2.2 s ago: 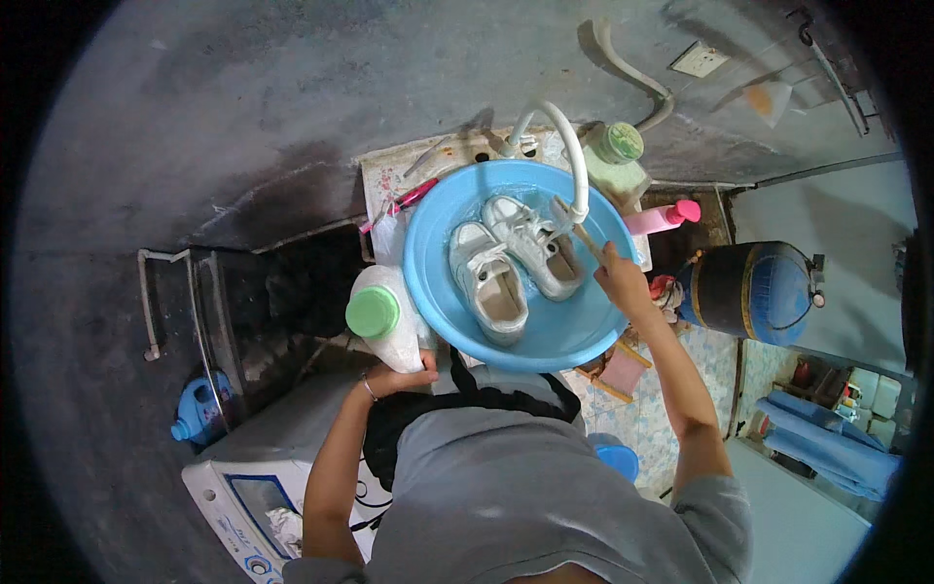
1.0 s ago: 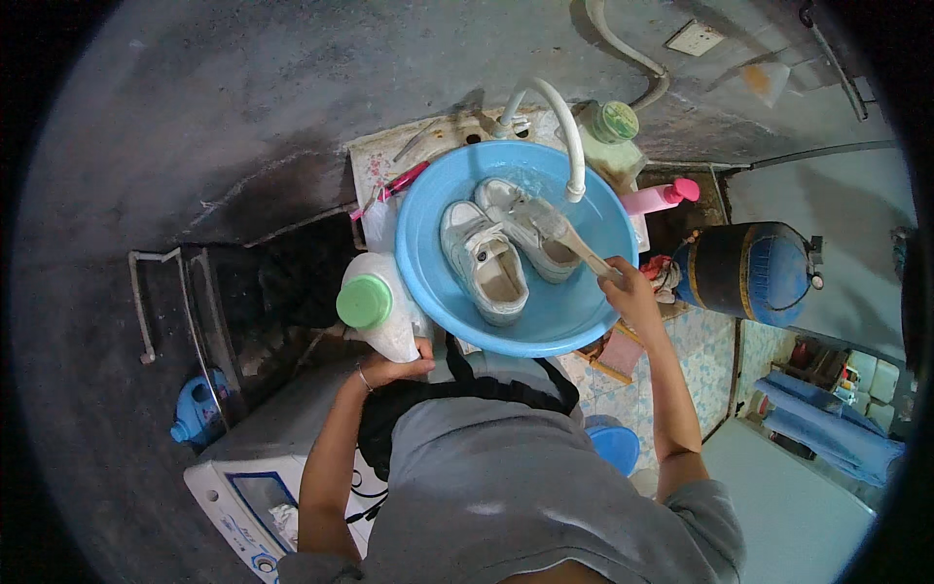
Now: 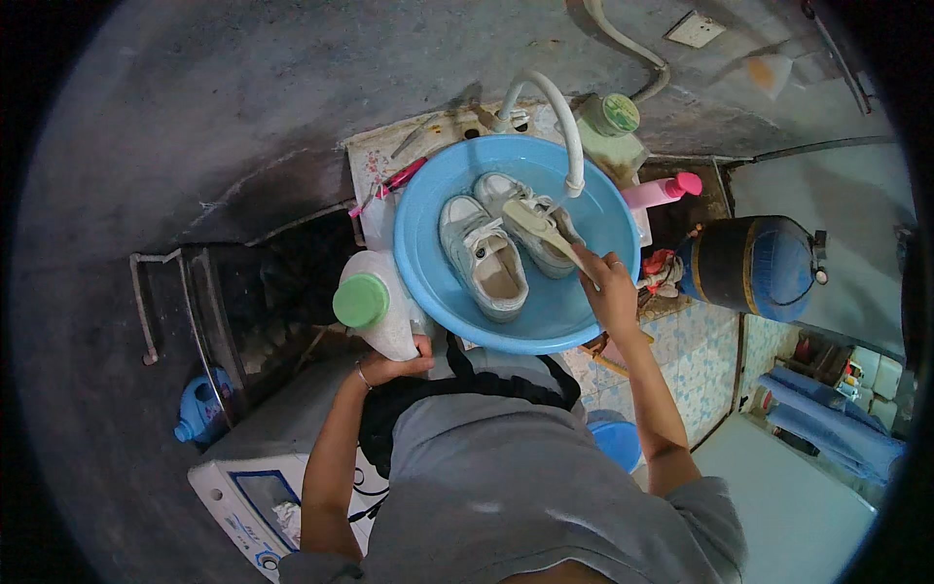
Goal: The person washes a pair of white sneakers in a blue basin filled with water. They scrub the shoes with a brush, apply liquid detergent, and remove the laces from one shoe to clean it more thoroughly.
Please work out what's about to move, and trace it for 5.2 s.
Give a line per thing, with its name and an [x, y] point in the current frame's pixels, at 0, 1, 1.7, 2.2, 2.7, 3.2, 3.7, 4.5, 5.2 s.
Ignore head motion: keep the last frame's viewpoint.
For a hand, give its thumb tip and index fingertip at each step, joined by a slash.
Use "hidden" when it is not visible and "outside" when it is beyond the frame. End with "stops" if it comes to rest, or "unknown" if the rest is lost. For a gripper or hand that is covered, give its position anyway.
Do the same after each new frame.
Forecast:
scrub brush: [549, 234] [567, 236] [566, 222] [565, 234] [571, 240] [563, 230] stops
left hand: [433, 364]/[420, 367] [433, 365]/[422, 365] [435, 366]/[419, 366] [434, 365]/[428, 357] [426, 370]/[421, 343] [418, 405]/[402, 386] [389, 434]/[385, 425] [378, 322]/[338, 276] [388, 314]/[348, 267]
right hand: [586, 276]/[582, 248] [587, 265]/[590, 256] [605, 259]/[595, 257] [598, 263]/[592, 259] stops

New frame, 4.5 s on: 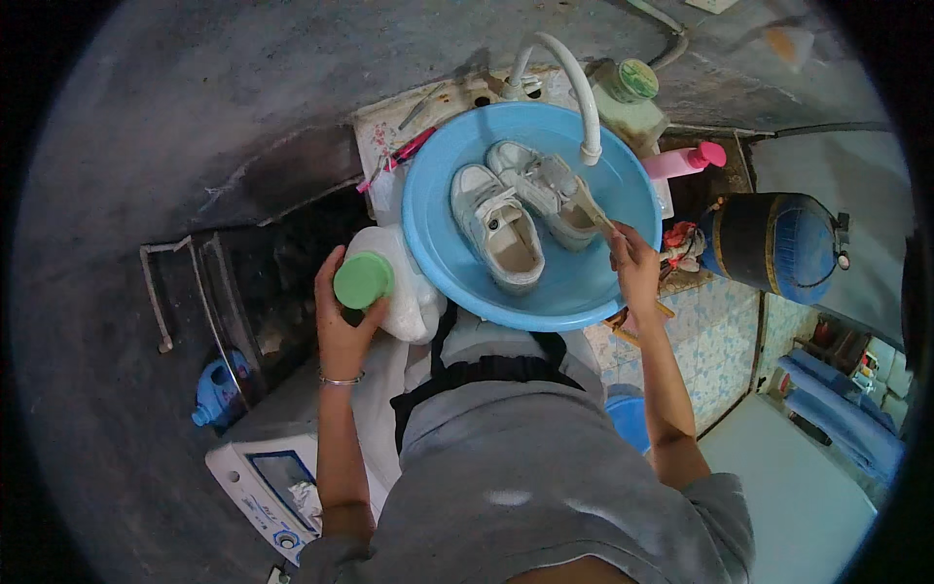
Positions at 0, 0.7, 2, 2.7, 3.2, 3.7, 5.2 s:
light blue basin: [531, 216] [531, 216] [531, 216] [521, 220] [531, 222] [520, 276] [539, 267]
scrub brush: [582, 197] [587, 203] [550, 224] stops
white detergent bottle with green cap: [391, 285] [393, 285] [387, 285] [382, 287] [383, 296] [396, 396] [560, 334]
left hand: [387, 300]/[343, 254] [396, 292]/[353, 245] [442, 344]/[399, 326] [436, 324]/[430, 292] [462, 310]/[441, 303] [470, 397]/[452, 403] [579, 309]/[576, 314]
right hand: [615, 231]/[610, 226] [616, 231]/[611, 224] [536, 97]/[533, 87] [550, 113]/[561, 97] [582, 138]/[597, 127] [573, 154]/[587, 141] [488, 199]/[492, 185]

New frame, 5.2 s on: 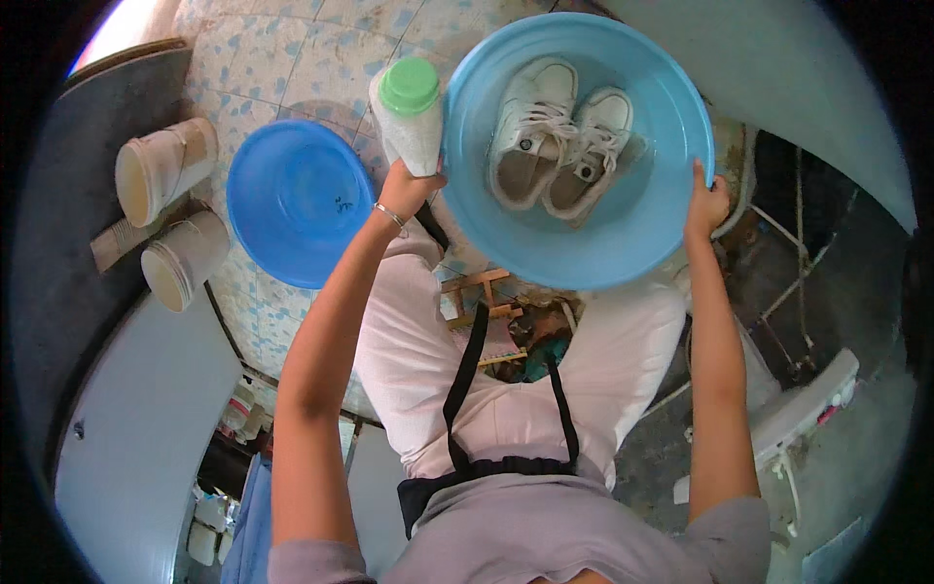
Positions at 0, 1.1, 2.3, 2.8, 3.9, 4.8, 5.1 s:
light blue basin: [578, 150] [548, 150] [543, 181] [543, 181] [536, 171] [526, 178] [526, 178]
white sneaker: [531, 133] [531, 133] [531, 133] [531, 133] [531, 133] [491, 165] [491, 164]
white sneaker: [588, 153] [588, 153] [588, 153] [588, 153] [588, 153] [534, 170] [536, 180]
white detergent bottle with green cap: [409, 118] [409, 127] [380, 182] [352, 205] [360, 175] [349, 191] [349, 191]
left hand: [443, 175]/[436, 165] [435, 167]/[432, 145] [411, 218]/[403, 208] [395, 241]/[385, 219] [370, 196]/[362, 189] [490, 229]/[492, 207] [487, 223]/[487, 201]
right hand: [695, 161]/[699, 180] [642, 173]/[649, 178] [424, 353]/[423, 342] [400, 397]/[400, 388] [519, 252]/[502, 237] [538, 195]/[560, 184] [557, 199]/[558, 189]

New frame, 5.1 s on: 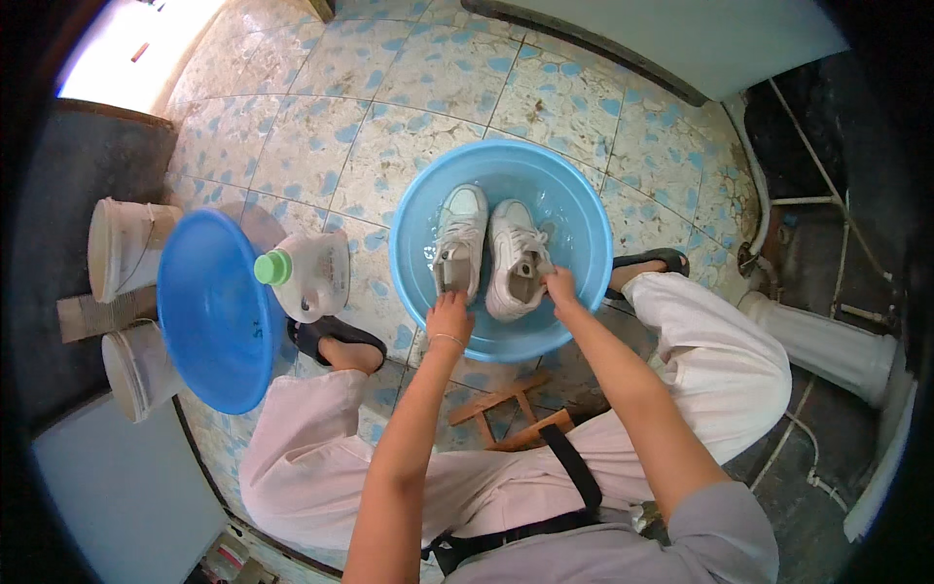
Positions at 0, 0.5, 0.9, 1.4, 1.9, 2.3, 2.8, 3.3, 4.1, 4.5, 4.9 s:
white sneaker: [460, 245] [450, 248] [419, 236] [344, 172] [355, 210] stops
white sneaker: [515, 261] [541, 266] [528, 261] [511, 244] [482, 268] [456, 272] [499, 259] [522, 239] [486, 260] [486, 260] [497, 251]
white detergent bottle with green cap: [308, 273] [308, 273] [308, 273] [308, 273] [308, 273] [308, 273] [308, 273] [306, 280] [331, 302] stops
left hand: [470, 316]/[464, 290] [442, 278]/[436, 269] [383, 265]/[391, 244] [337, 210]/[335, 202] [373, 249]/[364, 239] [399, 289]/[392, 280] [309, 308]/[279, 313] [296, 265]/[270, 253] [318, 284]/[285, 280] [319, 304]/[302, 278] [386, 278]/[379, 260]
right hand: [542, 275]/[541, 267] [553, 271]/[529, 264] [551, 266]/[513, 270] [517, 268]/[506, 255] [505, 275]/[505, 265] [488, 272]/[479, 263] [516, 253]/[497, 244] [556, 247]/[553, 241] [368, 340]/[368, 316] [362, 331]/[362, 312] [508, 262]/[512, 252]

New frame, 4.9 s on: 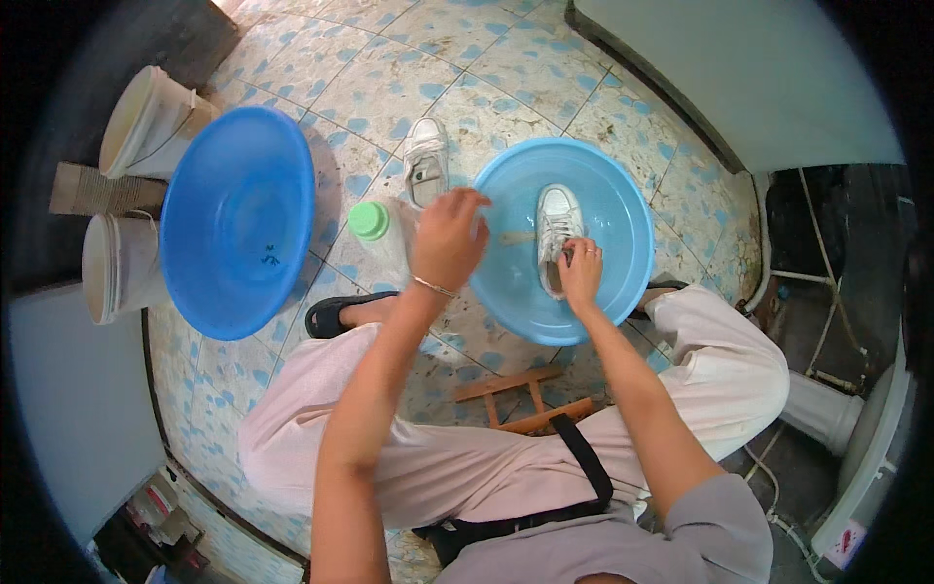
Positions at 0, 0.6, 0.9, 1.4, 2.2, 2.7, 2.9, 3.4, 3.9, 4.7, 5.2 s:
white sneaker: [559, 239] [549, 246] [556, 246] [545, 251] [548, 248] [542, 251] [543, 251] [539, 248] [533, 249] [525, 242] [526, 246]
scrub brush: [521, 237] [521, 237] [521, 237] [521, 237] [521, 237] [521, 237] [521, 237] [521, 237] [588, 222] [635, 195] [635, 195]
left hand: [478, 225]/[483, 204] [519, 281]/[523, 261] [533, 275]/[533, 256] [529, 252]/[527, 257] [535, 281]/[537, 286] [517, 261]/[513, 256] [523, 262]/[518, 258] [513, 240]/[509, 237] [500, 245]/[502, 246] [505, 254]/[497, 248] [490, 236]/[486, 240]
right hand: [561, 253]/[568, 245] [550, 236]/[542, 244] [572, 217]/[556, 223] [541, 275]/[544, 270] [556, 309]/[556, 304] [552, 253]/[555, 252] [561, 249]/[561, 245] [562, 252]/[562, 251] [563, 250]/[565, 230] [541, 247]/[544, 244] [553, 238]/[554, 236]

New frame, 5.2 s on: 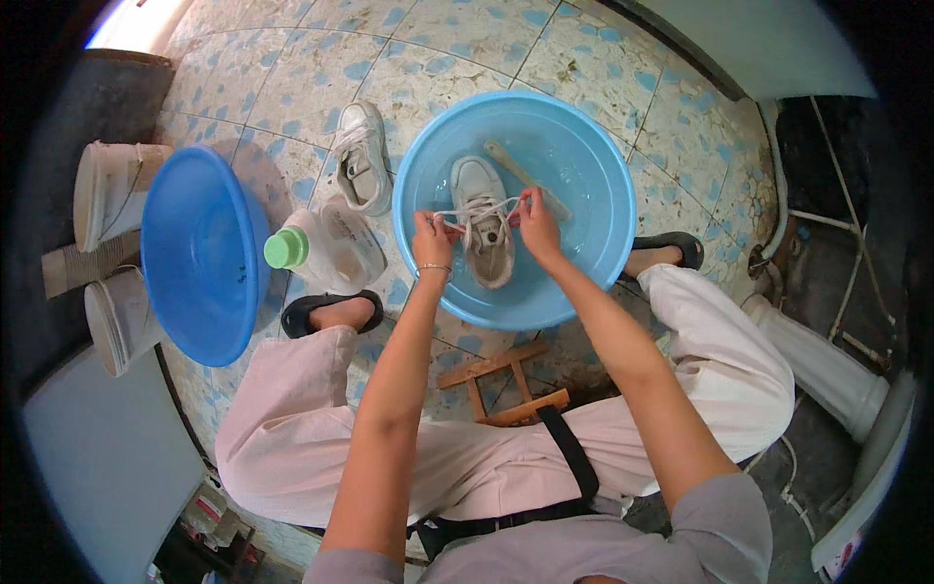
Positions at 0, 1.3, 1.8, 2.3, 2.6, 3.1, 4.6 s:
white sneaker: [483, 220] [492, 216] [486, 218] [487, 219] [487, 218] [494, 210] [507, 184]
left hand: [443, 214]/[441, 219] [473, 227]/[463, 226] [458, 221]/[456, 225] [437, 220]/[438, 224] [469, 221]/[464, 221] [463, 219]/[457, 217] [482, 232]/[491, 229]
right hand: [519, 202]/[521, 200] [514, 214]/[516, 213] [514, 213]/[513, 216] [534, 206]/[536, 203] [507, 216]/[514, 207] [572, 195]/[568, 196] [541, 225]/[540, 193]

